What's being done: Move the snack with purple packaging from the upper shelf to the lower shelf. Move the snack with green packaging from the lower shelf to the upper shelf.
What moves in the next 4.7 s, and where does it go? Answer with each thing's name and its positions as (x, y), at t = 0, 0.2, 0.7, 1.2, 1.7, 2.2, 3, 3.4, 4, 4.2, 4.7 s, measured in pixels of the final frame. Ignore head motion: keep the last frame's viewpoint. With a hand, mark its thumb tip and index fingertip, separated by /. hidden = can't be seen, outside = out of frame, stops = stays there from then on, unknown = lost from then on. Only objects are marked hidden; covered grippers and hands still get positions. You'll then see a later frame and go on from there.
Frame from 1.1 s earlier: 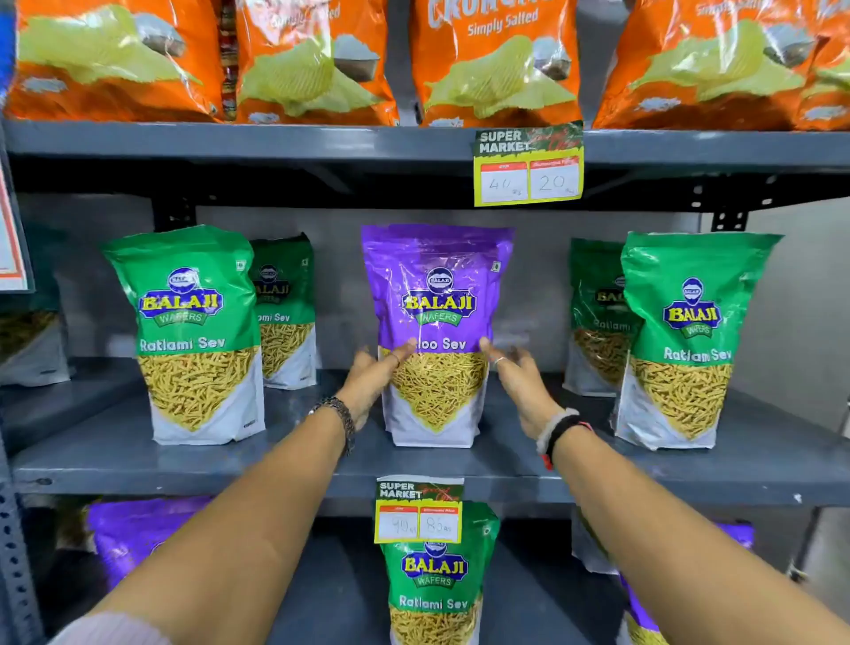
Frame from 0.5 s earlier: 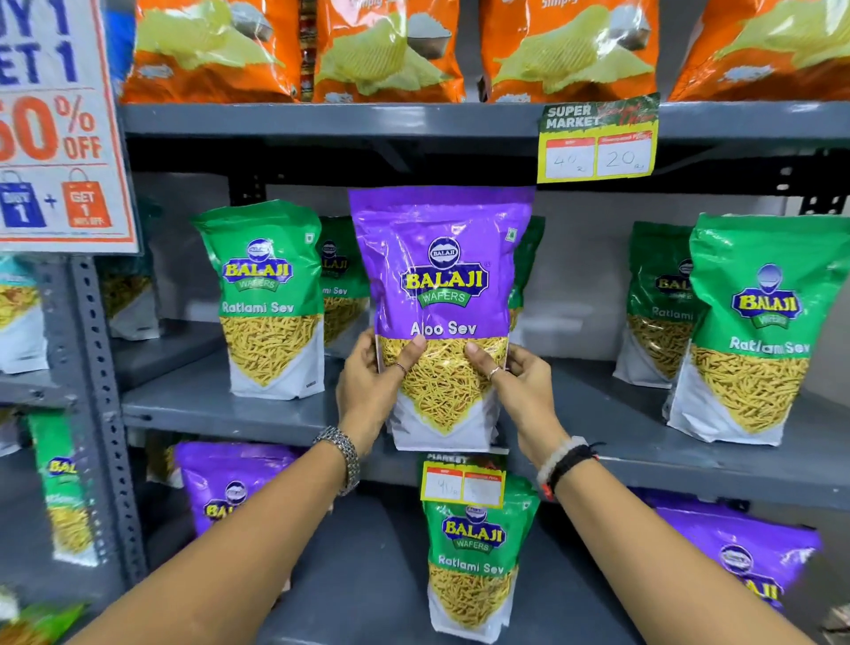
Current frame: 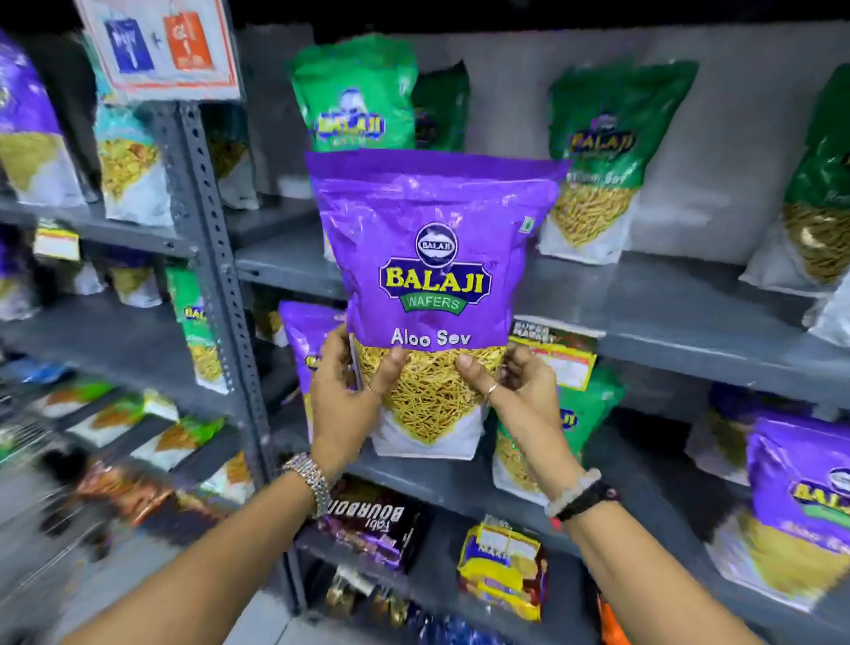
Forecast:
purple Aloo Sev snack bag: (433, 303) (406, 362) (409, 359) (423, 366) (444, 380) stops
green Ratlami Sev snack bag: (555, 428) (555, 428) (555, 428) (555, 428) (555, 428) (549, 432) (789, 471) outside (718, 192) (672, 184) (609, 176)
left hand: (403, 354)/(381, 330) (394, 405)/(372, 376) (413, 412)/(393, 396) (415, 424)/(391, 403) (471, 454)/(470, 453) (532, 454)/(514, 440) (728, 534)/(703, 489) (834, 288)/(763, 261) (702, 228)/(649, 212) (665, 215)/(616, 209) (586, 219)/(563, 212)
right hand: (458, 363)/(469, 351) (436, 415)/(448, 395) (440, 431)/(451, 411) (452, 446)/(469, 424) (558, 495)/(568, 490) (554, 470)/(569, 458) (794, 552)/(805, 535) outside (726, 244)/(741, 247) (679, 239)/(702, 233) (615, 234)/(639, 220)

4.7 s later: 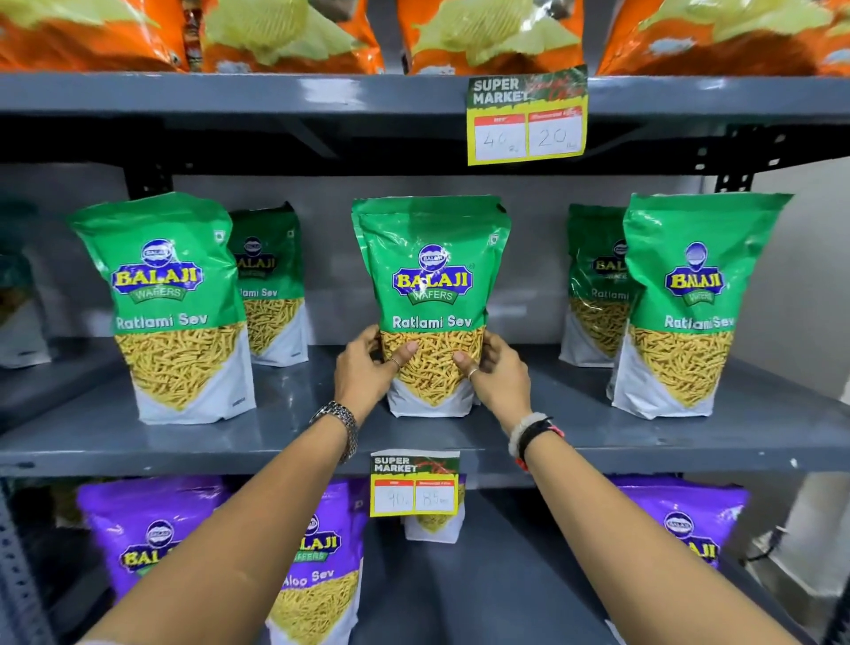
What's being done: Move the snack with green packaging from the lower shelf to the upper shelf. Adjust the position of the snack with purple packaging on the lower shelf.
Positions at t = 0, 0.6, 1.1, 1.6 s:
purple Aloo Sev snack bag: (316, 565) (316, 565) (316, 565) (315, 541)
green Ratlami Sev snack bag: (432, 303) (416, 370) stops
left hand: (420, 345)/(401, 337) (352, 497)/(355, 489) (268, 596)/(264, 586) (293, 614)/(281, 588)
right hand: (448, 353)/(467, 335) (488, 504)/(488, 496) (387, 599)/(396, 575) (362, 595)/(367, 576)

